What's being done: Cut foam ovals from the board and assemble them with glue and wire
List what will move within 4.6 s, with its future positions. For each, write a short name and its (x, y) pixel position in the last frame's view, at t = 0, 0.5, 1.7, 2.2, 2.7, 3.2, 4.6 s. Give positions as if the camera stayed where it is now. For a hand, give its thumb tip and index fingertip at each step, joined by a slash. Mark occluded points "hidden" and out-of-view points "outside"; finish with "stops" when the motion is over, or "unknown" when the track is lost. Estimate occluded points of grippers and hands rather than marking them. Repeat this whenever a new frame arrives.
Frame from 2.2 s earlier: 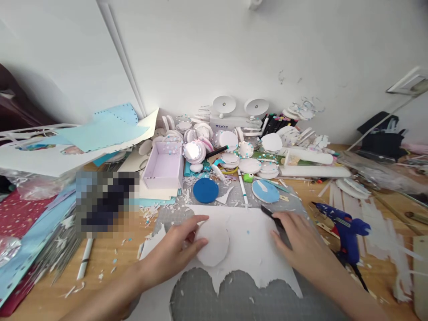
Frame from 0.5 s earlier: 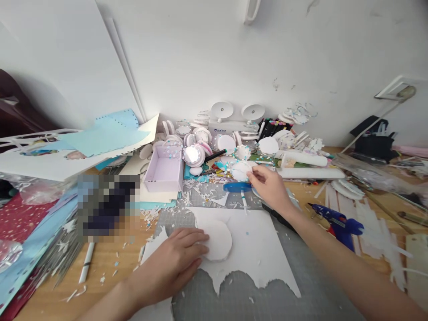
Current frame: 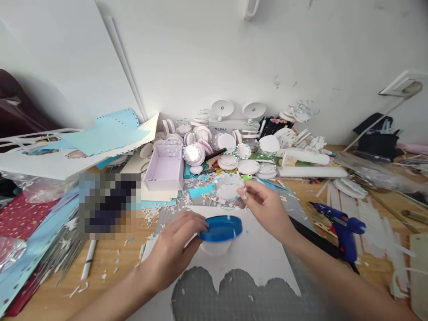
white foam board with cutouts: (237, 254) (237, 254) (220, 252) (221, 247) hidden hidden (227, 253)
white foam oval: (216, 246) (216, 246) (222, 226) (252, 166) stops
dark blue round lid: (220, 228) (213, 264) (209, 184) stops
white marker with teal band: (243, 190) (243, 190) (243, 190) (243, 190) (243, 190) (243, 190) (253, 203)
beaded wire coil: (226, 187) (225, 162) (235, 144) stops
left hand: (202, 233)/(207, 232) (187, 267)/(200, 267) (203, 232)/(202, 204) (181, 258)/(192, 228) unknown
right hand: (236, 191)/(239, 195) (230, 161)/(233, 164) (228, 237)/(222, 215) (265, 177)/(267, 164) (295, 204)/(295, 200) (297, 208)/(291, 203) (254, 220)/(244, 223)

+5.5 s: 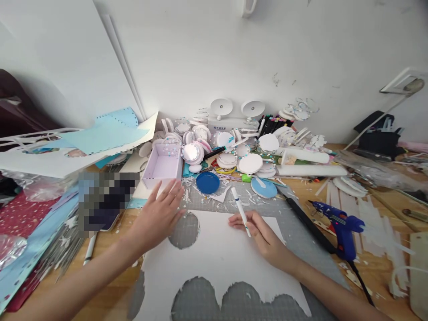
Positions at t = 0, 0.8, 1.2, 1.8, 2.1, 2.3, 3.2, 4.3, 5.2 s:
white marker with teal band: (241, 211) (341, 276) (234, 216) (242, 213) (244, 214) (244, 216) (246, 219) (236, 225) (235, 231)
left hand: (189, 213)/(191, 192) (204, 292)/(191, 305) (197, 316)/(204, 298) (260, 292)/(247, 275) (263, 288)/(250, 263) (259, 284)/(248, 266) (259, 282)/(248, 273) (255, 274)/(251, 271) (257, 279)/(253, 272)
right hand: (246, 222)/(236, 223) (309, 264)/(320, 267) (222, 203)/(216, 213) (221, 204)/(226, 209) (225, 206)/(240, 215) (225, 209)/(239, 217) (227, 212)/(240, 219) (217, 216)/(229, 224) (216, 228)/(228, 231)

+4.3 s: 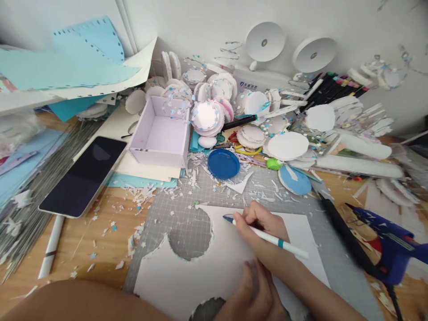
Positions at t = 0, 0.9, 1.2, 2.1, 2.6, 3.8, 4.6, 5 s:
white marker with teal band: (267, 237) (264, 245) (265, 247) (276, 237) (283, 226) (290, 213) (279, 219) (302, 211)
left hand: (286, 305)/(271, 288) (283, 305)/(272, 287) (283, 304)/(271, 287) (286, 311)/(263, 292) (289, 315)/(268, 287) (290, 315)/(267, 293) (288, 314)/(267, 289) (274, 315)/(260, 302)
right hand: (235, 214)/(253, 230) (232, 231)/(251, 240) (235, 237)/(253, 244) (253, 239)/(266, 240) (262, 229)/(275, 231) (263, 209)/(278, 215) (250, 206)/(268, 219) (277, 192)/(278, 199)

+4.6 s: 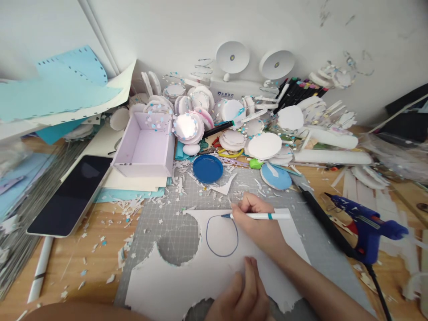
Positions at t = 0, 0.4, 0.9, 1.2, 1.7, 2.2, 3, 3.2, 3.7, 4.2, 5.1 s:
long black utility knife: (324, 224) (324, 224) (324, 224) (324, 224) (324, 224) (322, 212) (283, 298) (280, 289) (273, 280) (263, 265) (334, 283)
white marker with teal band: (257, 216) (266, 202) (339, 277) (311, 288) (290, 241) (233, 175) stops
left hand: (273, 305)/(256, 284) (261, 308)/(249, 298) outside outside (262, 277)/(240, 275) (242, 182)/(228, 173) (284, 304)/(266, 300) (283, 310)/(255, 306) (272, 296)/(250, 297) (265, 292)/(244, 300) (256, 306)/(271, 303)
right hand: (233, 206)/(250, 216) (250, 191)/(255, 197) (361, 284)/outside (303, 309)/outside (299, 272)/(295, 281) (326, 217)/(318, 213) outside/(267, 284) (295, 310)/(276, 314) (276, 299)/(265, 303) (269, 294)/(263, 298) (335, 282)/(286, 231)

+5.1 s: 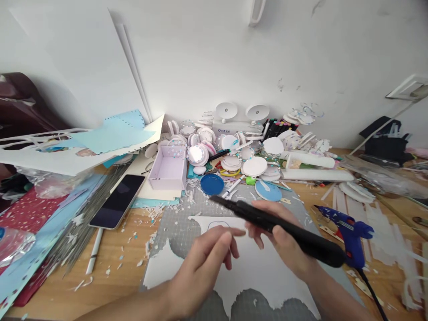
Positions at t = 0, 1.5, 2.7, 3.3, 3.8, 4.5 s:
long black utility knife: (274, 227) (263, 207) (264, 208) (268, 206) (278, 201) (272, 217)
left hand: (234, 241)/(248, 251) (219, 270)/(227, 250) (213, 277)/(232, 248) (212, 275)/(233, 247) (212, 272)/(233, 247) (210, 270)/(230, 242)
right hand: (272, 224)/(253, 207) (242, 215)/(238, 214) (235, 211)/(242, 217) (239, 209)/(250, 216) (255, 198)/(263, 209) (242, 214)/(240, 216)

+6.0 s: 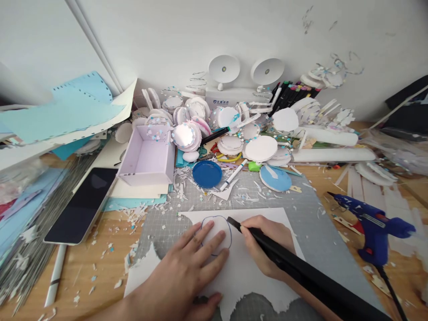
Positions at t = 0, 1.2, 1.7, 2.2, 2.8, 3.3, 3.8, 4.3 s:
white foam board with cutouts: (231, 267) (229, 280) (231, 276) (224, 283) (220, 283) (219, 286) (219, 286) (230, 279)
long black utility knife: (294, 266) (294, 305) (350, 265) (311, 263) (294, 293) (275, 307) (289, 297) (341, 259)
left hand: (208, 290)/(231, 255) (212, 293)/(231, 254) (213, 300)/(229, 239) (215, 299)/(225, 225) (213, 291)/(221, 218) (211, 296)/(228, 222) unknown
right hand: (245, 228)/(243, 233) (244, 250)/(250, 265) (274, 236)/(274, 239) (248, 247)/(247, 251) (237, 264)/(235, 268) (240, 286)/(236, 291) (241, 274)/(244, 284) (282, 236)/(283, 237)

